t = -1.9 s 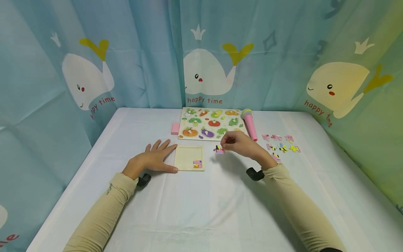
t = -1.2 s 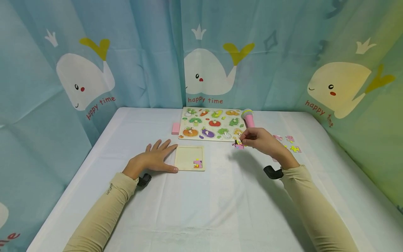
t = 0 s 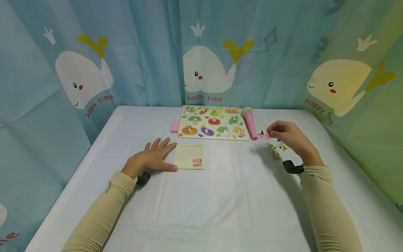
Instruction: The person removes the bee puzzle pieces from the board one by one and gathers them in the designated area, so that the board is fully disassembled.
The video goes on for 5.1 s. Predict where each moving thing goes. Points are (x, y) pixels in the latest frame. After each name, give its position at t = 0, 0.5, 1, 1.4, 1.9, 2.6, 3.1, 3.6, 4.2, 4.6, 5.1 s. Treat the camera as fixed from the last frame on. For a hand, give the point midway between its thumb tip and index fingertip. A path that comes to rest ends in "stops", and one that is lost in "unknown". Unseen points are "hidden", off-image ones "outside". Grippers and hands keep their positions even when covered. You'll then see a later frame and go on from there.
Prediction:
pink bee puzzle piece with dark markings: (264, 135) (274, 135) (281, 140) (285, 145) (287, 152) (287, 156) stops
right hand: (276, 132) (286, 131) (293, 137) (296, 141) (299, 149) (299, 152) (292, 146) (276, 145) (257, 145) (244, 147) (229, 152)

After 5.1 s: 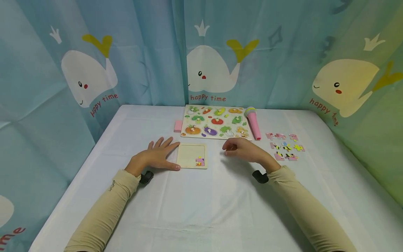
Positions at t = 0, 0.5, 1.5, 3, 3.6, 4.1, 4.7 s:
pink bee puzzle piece with yellow-orange patch: (200, 162) (200, 162) (199, 163) (200, 163) (213, 155) (228, 150) (246, 148)
right hand: (232, 152) (220, 157) (206, 162) (208, 160) (221, 153) (236, 146) (252, 143)

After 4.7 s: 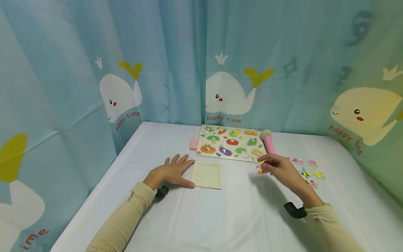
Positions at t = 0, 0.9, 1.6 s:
pink bee puzzle piece with yellow-orange patch: (261, 168) (291, 167) (307, 167)
right hand: (268, 163) (296, 162) (312, 162)

